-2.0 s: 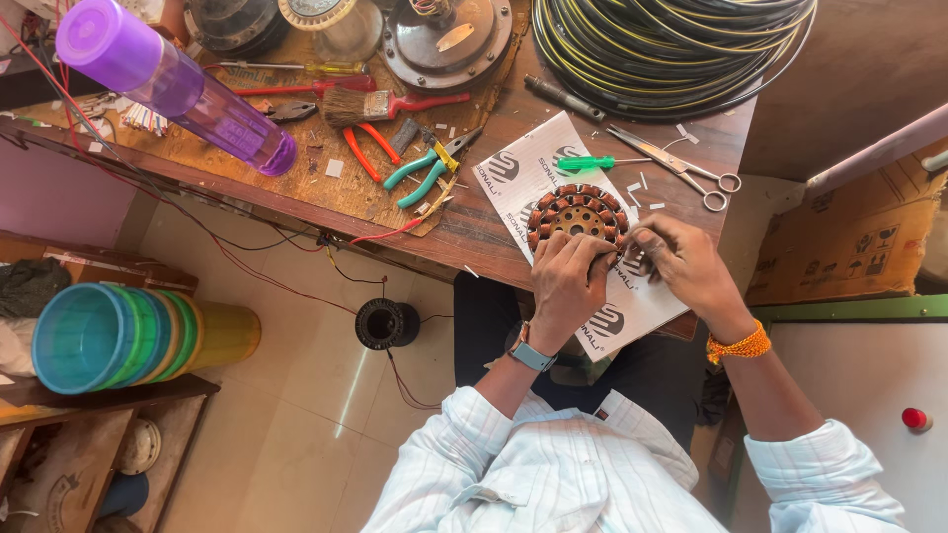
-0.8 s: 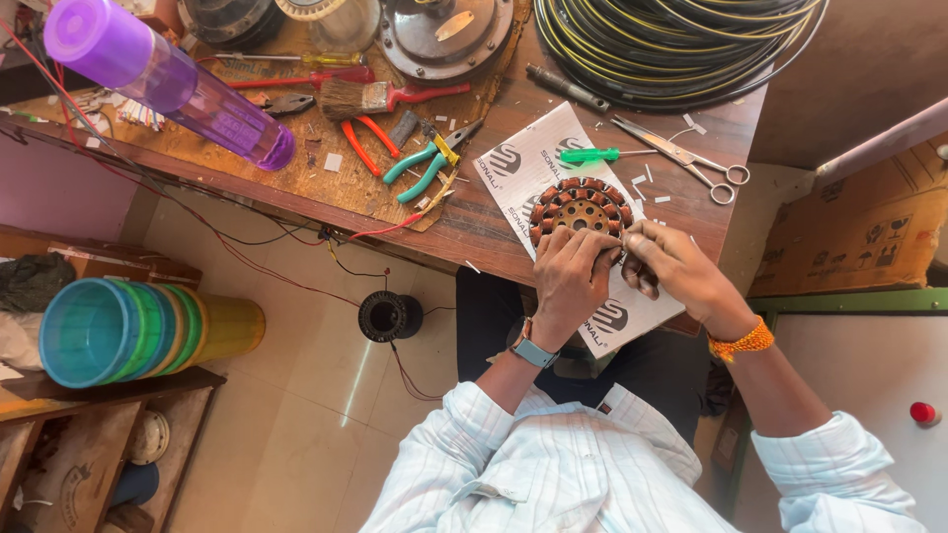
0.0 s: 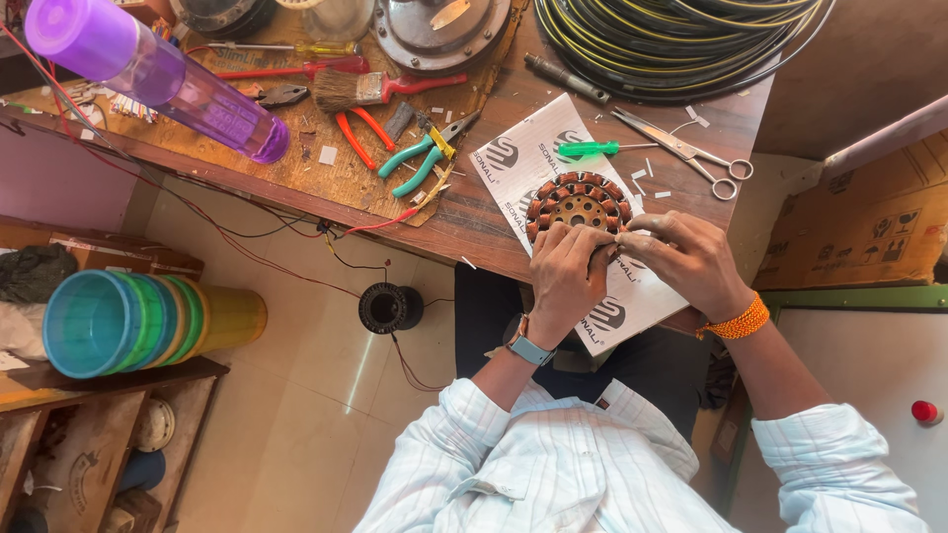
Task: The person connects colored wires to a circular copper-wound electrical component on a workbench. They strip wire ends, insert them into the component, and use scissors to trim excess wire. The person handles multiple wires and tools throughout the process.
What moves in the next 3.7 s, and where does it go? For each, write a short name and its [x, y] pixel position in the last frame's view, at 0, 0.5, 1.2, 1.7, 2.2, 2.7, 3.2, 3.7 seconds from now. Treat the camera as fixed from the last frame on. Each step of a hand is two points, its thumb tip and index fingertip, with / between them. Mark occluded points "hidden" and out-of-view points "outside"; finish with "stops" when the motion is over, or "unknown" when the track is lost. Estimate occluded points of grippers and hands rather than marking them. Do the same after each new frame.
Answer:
left hand: [608, 244]/[609, 240] [610, 247]/[611, 241] [614, 253]/[615, 246] [611, 252]/[615, 240] [612, 251]/[616, 242] [614, 247]/[614, 238] [620, 247]/[622, 236] [629, 246]/[621, 231]
right hand: [627, 255]/[624, 239] [621, 242]/[629, 231] [624, 242]/[625, 245] [633, 250]/[628, 243] [626, 252]/[627, 237] [626, 247]/[630, 234] [657, 227]/[654, 227] [649, 235]/[663, 218]

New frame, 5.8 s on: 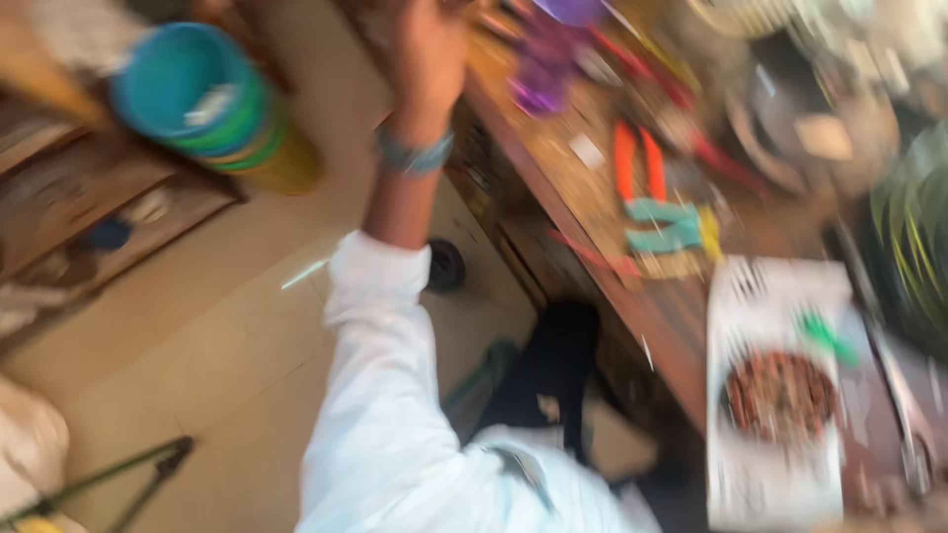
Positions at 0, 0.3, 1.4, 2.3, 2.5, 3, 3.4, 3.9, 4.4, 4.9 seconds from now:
bundle of multicolored wires with white sleeves: hidden [924, 481] outside outside outside outside [850, 449] hidden hidden hidden
red wire with white sleeve: hidden hidden hidden hidden hidden outside [647, 422] [621, 385] [664, 385] [671, 389]
blue and yellow wire pair with white sleeves: hidden hidden hidden hidden hidden outside [653, 431] [629, 395] [669, 399] [664, 403]
right hand: [907, 410]/[916, 392] [793, 499]/[785, 396] [771, 507]/[742, 448] [828, 531]/[758, 467] [836, 528]/[767, 481] outside/[864, 524] [791, 430]/[824, 408] [678, 380]/[691, 353] [672, 421]/[686, 397] [697, 420]/[692, 406]

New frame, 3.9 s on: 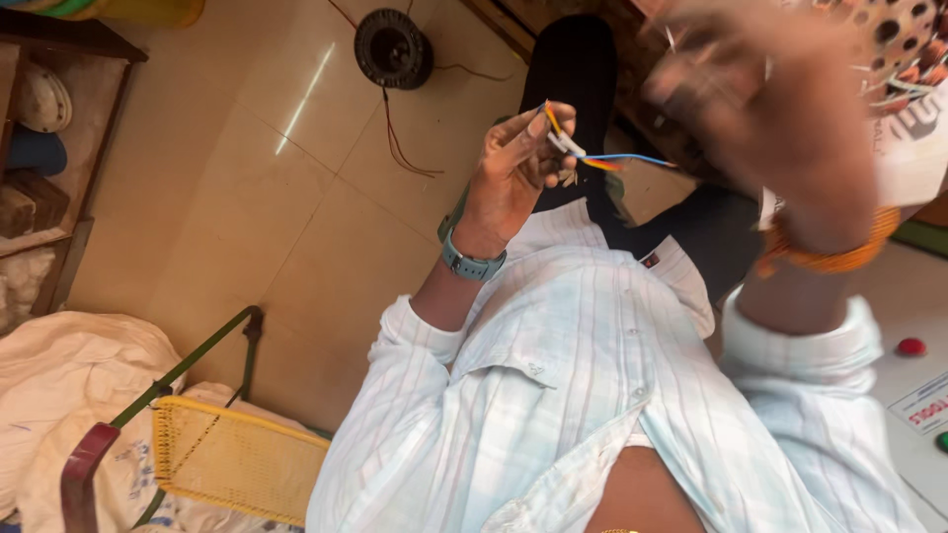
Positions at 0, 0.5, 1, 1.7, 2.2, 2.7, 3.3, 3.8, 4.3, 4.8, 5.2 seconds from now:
round copper-wound stator: [893, 44] [893, 44] [893, 44] [893, 44] [893, 44] [893, 44] [893, 44] [893, 44] [893, 44] outside outside
red wire with white sleeve: [575, 150] [623, 126] [634, 130] [597, 171] [613, 172] [624, 205] [638, 200] [619, 176] hidden hidden hidden
blue and yellow wire pair with white sleeves: [584, 157] [630, 140] [623, 149] [597, 193] [596, 190] [595, 187] [595, 187] [595, 187] hidden hidden hidden
left hand: [536, 116]/[568, 111] [604, 126]/[618, 107] [590, 124]/[603, 125] [602, 176]/[605, 168] [560, 145]/[562, 138] [526, 178]/[540, 135] [644, 215]/[655, 192] [595, 166]/[622, 163] [780, 131]/[799, 112] [841, 78]/[846, 61] [835, 84]/[869, 48]
right hand: [631, 101]/[642, 49] [640, 171]/[654, 134] [670, 159]/[662, 143] [627, 201]/[629, 179] [680, 203]/[681, 187] [671, 210]/[666, 191] [656, 202]/[662, 190] [724, 276]/[699, 274] [883, 100]/[896, 75] [876, 94]/[898, 87] [879, 93]/[894, 91]

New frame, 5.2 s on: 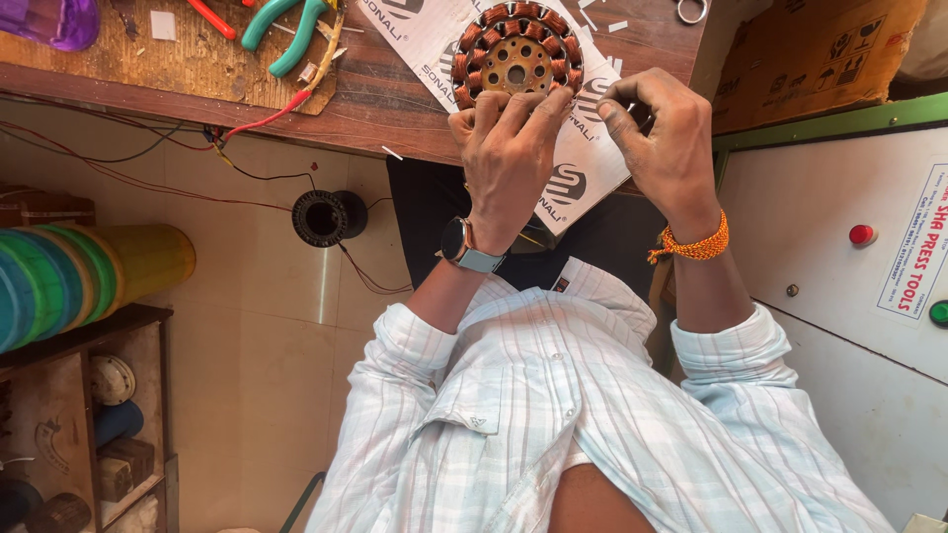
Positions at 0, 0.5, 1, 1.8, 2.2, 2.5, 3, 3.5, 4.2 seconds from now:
left hand: [565, 116]/[565, 86] [571, 117]/[571, 95] [572, 119]/[570, 102] stops
right hand: [604, 105]/[615, 98] [603, 98]/[614, 92] [583, 88]/[597, 85] [576, 96]/[598, 88] [578, 90]/[597, 81] [584, 111]/[608, 103] [588, 103]/[603, 93] [586, 132]/[597, 119] [602, 124]/[609, 110]

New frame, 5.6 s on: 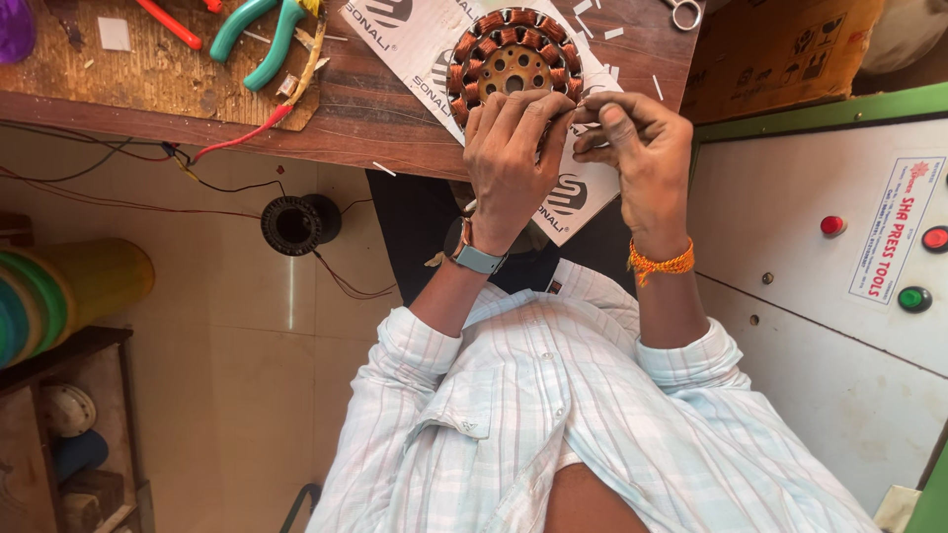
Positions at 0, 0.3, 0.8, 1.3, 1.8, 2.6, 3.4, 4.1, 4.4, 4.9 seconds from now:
red wire with white sleeve: [470, 206] [471, 202] [475, 201] [476, 202] [474, 202] [472, 202] [466, 201] [458, 203] [459, 203] [452, 198]
right hand: [605, 107]/[587, 102] [594, 101]/[585, 100] [589, 108]/[584, 112] [583, 116]/[592, 77] [584, 103]/[594, 105] [588, 112]/[598, 96] [579, 106]/[594, 95] [578, 89]/[590, 83] [567, 108]/[579, 98] [569, 90]/[580, 81]

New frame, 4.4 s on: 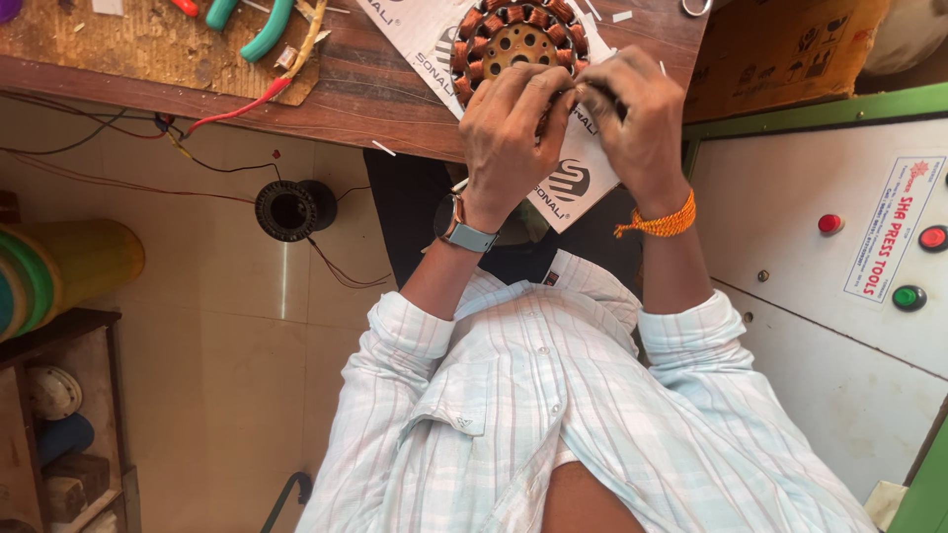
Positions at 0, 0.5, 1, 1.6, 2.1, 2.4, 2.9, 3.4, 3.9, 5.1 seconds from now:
right hand: [571, 89]/[583, 78] [573, 70]/[584, 61] [568, 75]/[580, 66] [568, 97]/[580, 85] [574, 88]/[585, 79] [576, 71]/[584, 60] [593, 97]/[587, 66] [587, 99]/[582, 79] [595, 112]/[593, 78] [577, 96]/[592, 48]

